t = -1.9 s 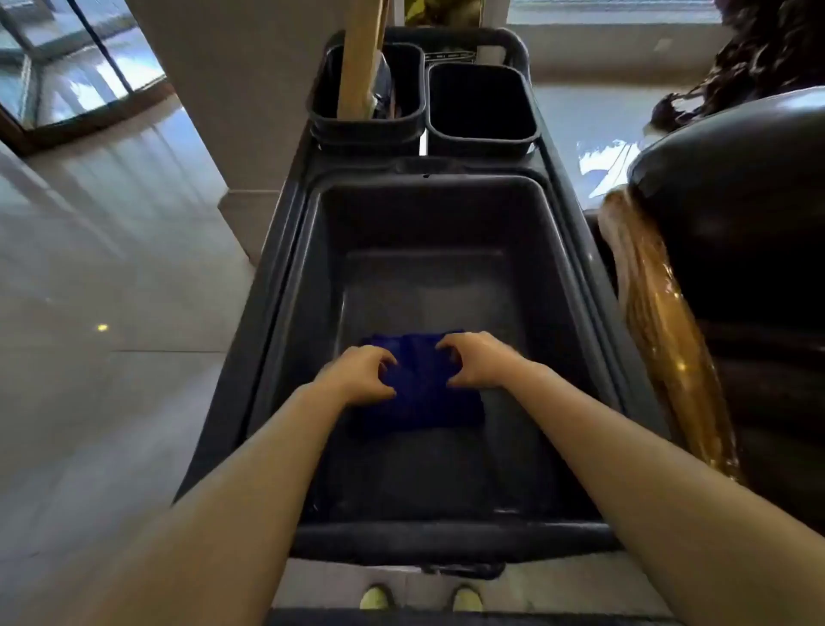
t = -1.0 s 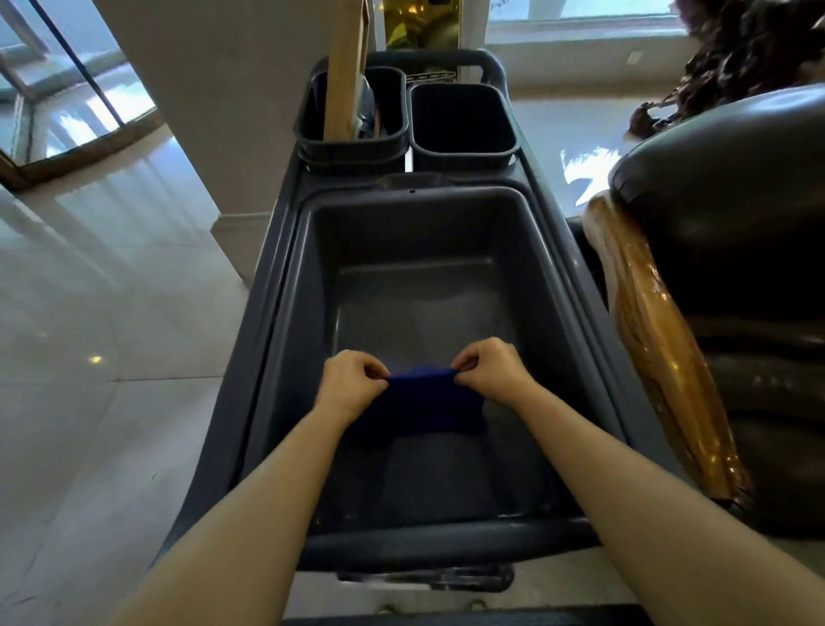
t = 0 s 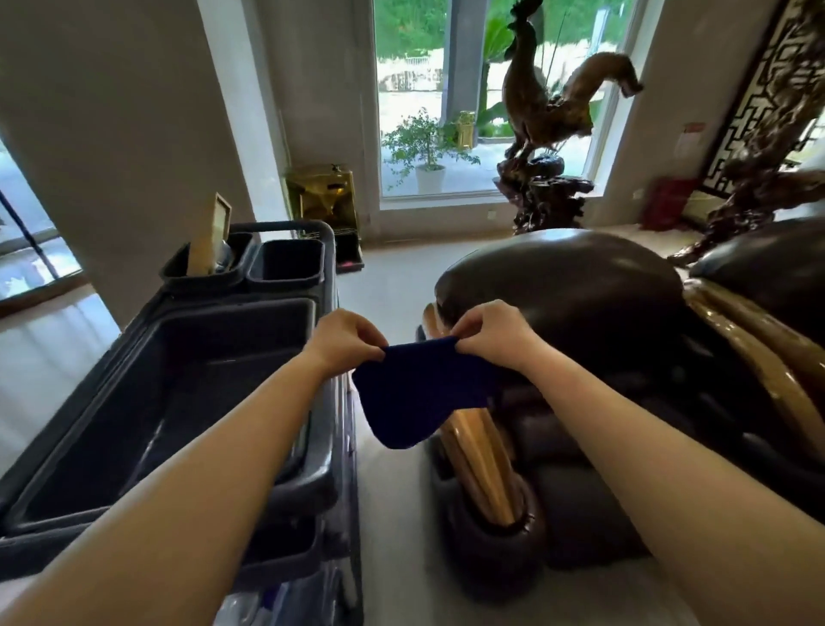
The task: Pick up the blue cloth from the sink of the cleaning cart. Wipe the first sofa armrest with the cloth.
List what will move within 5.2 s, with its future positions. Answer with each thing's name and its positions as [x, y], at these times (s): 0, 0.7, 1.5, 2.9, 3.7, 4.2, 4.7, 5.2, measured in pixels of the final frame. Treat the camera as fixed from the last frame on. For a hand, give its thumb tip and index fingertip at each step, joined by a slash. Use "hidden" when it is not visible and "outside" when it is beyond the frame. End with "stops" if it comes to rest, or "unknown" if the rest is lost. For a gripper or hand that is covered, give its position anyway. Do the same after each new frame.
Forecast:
blue cloth: [420, 385] [501, 398] [471, 406] [453, 359] [446, 339] [445, 334] [446, 345] [473, 294]
left hand: [379, 356]/[387, 351] [472, 386]/[478, 382] [451, 382]/[451, 379] [448, 349]/[439, 334] [443, 325]/[439, 315] [438, 330]/[437, 318] [438, 336]/[442, 338] [462, 283]/[468, 280]
right hand: [460, 345]/[448, 339] [522, 382]/[520, 374] [484, 378]/[479, 375] [453, 346]/[462, 333] [448, 329]/[453, 317] [451, 328]/[453, 319] [454, 332]/[452, 332] [484, 282]/[483, 281]

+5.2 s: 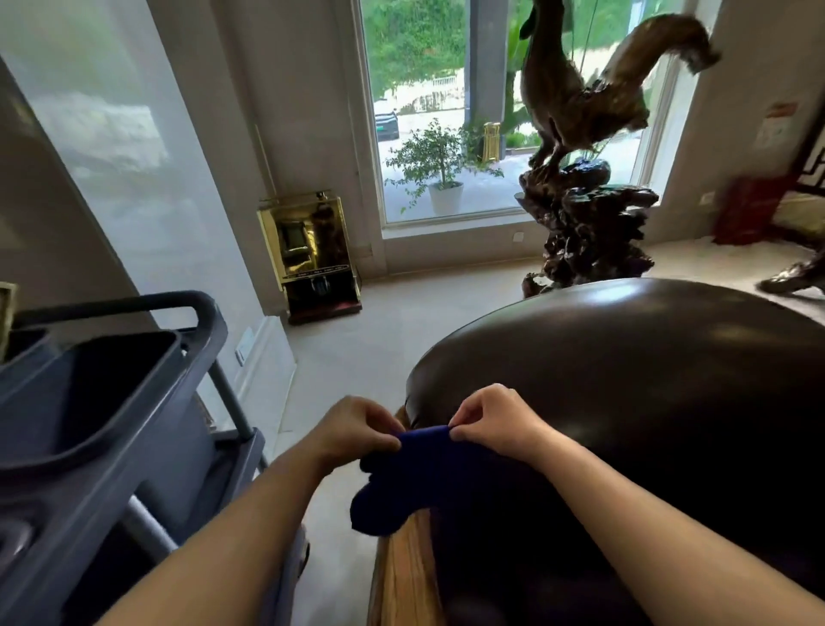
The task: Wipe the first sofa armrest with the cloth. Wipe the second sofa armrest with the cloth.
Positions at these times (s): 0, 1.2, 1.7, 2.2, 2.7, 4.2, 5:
blue cloth: [420, 474] hidden hidden outside outside outside outside

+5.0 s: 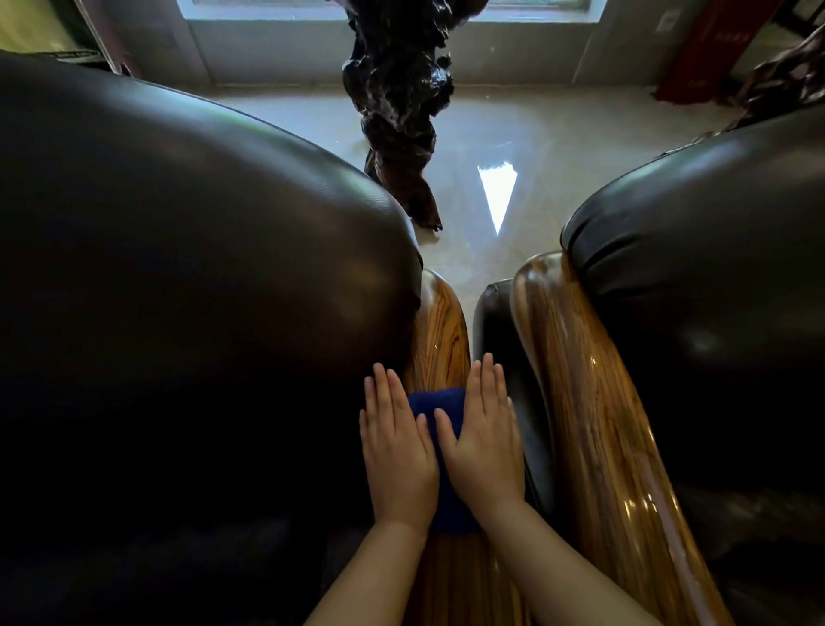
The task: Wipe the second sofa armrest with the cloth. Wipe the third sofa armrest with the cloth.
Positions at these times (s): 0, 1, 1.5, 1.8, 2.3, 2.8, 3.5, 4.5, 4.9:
blue cloth: [441, 462] [436, 417] [438, 411] [445, 466] outside hidden outside outside [680, 615]
left hand: [419, 409]/[383, 372] [411, 408]/[409, 368] [405, 405]/[401, 372] [411, 445]/[417, 435] [431, 521]/[458, 527] unknown
right hand: [439, 407]/[482, 359] [453, 404]/[446, 364] [458, 395]/[451, 367] [471, 429]/[464, 421] [655, 476]/[617, 440] unknown

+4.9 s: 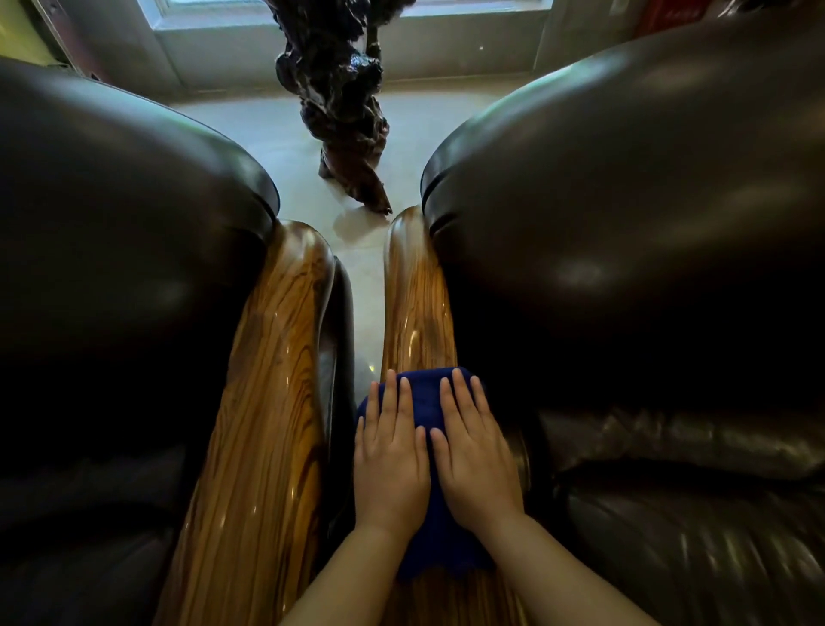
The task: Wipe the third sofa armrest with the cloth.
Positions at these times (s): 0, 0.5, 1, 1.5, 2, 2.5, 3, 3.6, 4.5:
blue cloth: [433, 471] [425, 365] [427, 329] [420, 320] [444, 380] [813, 167] hidden hidden hidden
left hand: [416, 424]/[398, 376] [412, 333]/[400, 293] [401, 286]/[393, 253] [406, 297]/[404, 269] [415, 344]/[420, 336] [658, 15]/outside unknown
right hand: [436, 426]/[451, 376] [427, 334]/[446, 291] [448, 302]/[454, 270] [441, 297]/[443, 273] [465, 337]/[462, 333] outside unknown

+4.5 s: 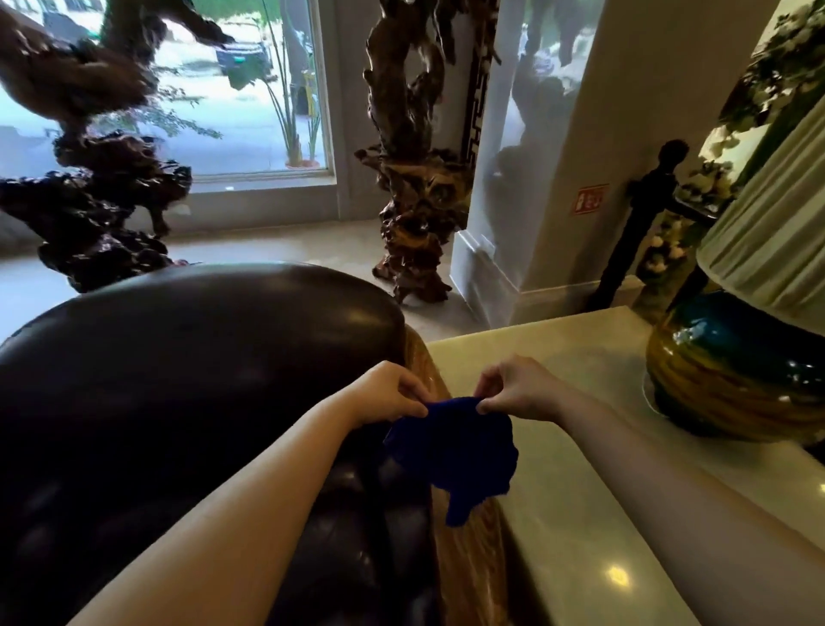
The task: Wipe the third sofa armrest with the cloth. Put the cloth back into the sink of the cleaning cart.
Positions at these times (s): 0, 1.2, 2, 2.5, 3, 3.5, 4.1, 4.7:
blue cloth: [456, 448] [452, 462] [426, 384] [420, 362] [424, 367] [430, 382] [440, 387] [447, 293]
left hand: [425, 410]/[431, 402] [442, 472]/[432, 447] [422, 384]/[405, 371] [416, 363]/[402, 351] [412, 358]/[412, 356] [419, 377]/[418, 366] [422, 375]/[423, 374] [420, 265]/[422, 262]
right hand: [478, 408]/[473, 403] [454, 462]/[452, 433] [428, 381]/[432, 361] [422, 360]/[426, 344] [435, 362]/[429, 352] [440, 375]/[437, 367] [453, 362]/[452, 362] [477, 251]/[471, 248]

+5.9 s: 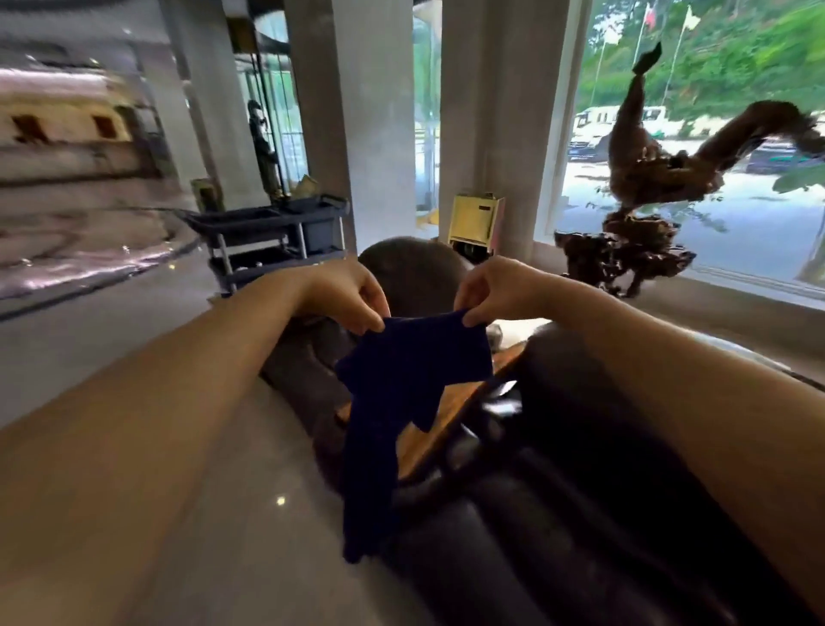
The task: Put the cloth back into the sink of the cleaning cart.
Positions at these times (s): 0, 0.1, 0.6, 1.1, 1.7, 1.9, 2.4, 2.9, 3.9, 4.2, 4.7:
blue cloth: [400, 385] [341, 384] [200, 346] [106, 316] [71, 280] [68, 261] [84, 234] [107, 194] [195, 159] [210, 170] [223, 210]
left hand: [381, 326]/[389, 325] [322, 332]/[332, 329] [177, 305]/[184, 301] [83, 292]/[92, 290] [51, 257]/[56, 255] [48, 243]/[53, 242] [71, 217]/[76, 217] [99, 174]/[104, 174] [191, 141]/[193, 141] [209, 161]/[210, 161] [224, 205]/[225, 206]
right hand: [465, 323]/[457, 315] [401, 328]/[392, 320] [242, 295]/[235, 290] [143, 278]/[134, 274] [100, 246]/[91, 242] [96, 234]/[89, 231] [108, 214]/[104, 213] [128, 178]/[126, 177] [207, 145]/[205, 143] [221, 160]/[219, 159] [232, 206]/[233, 205]

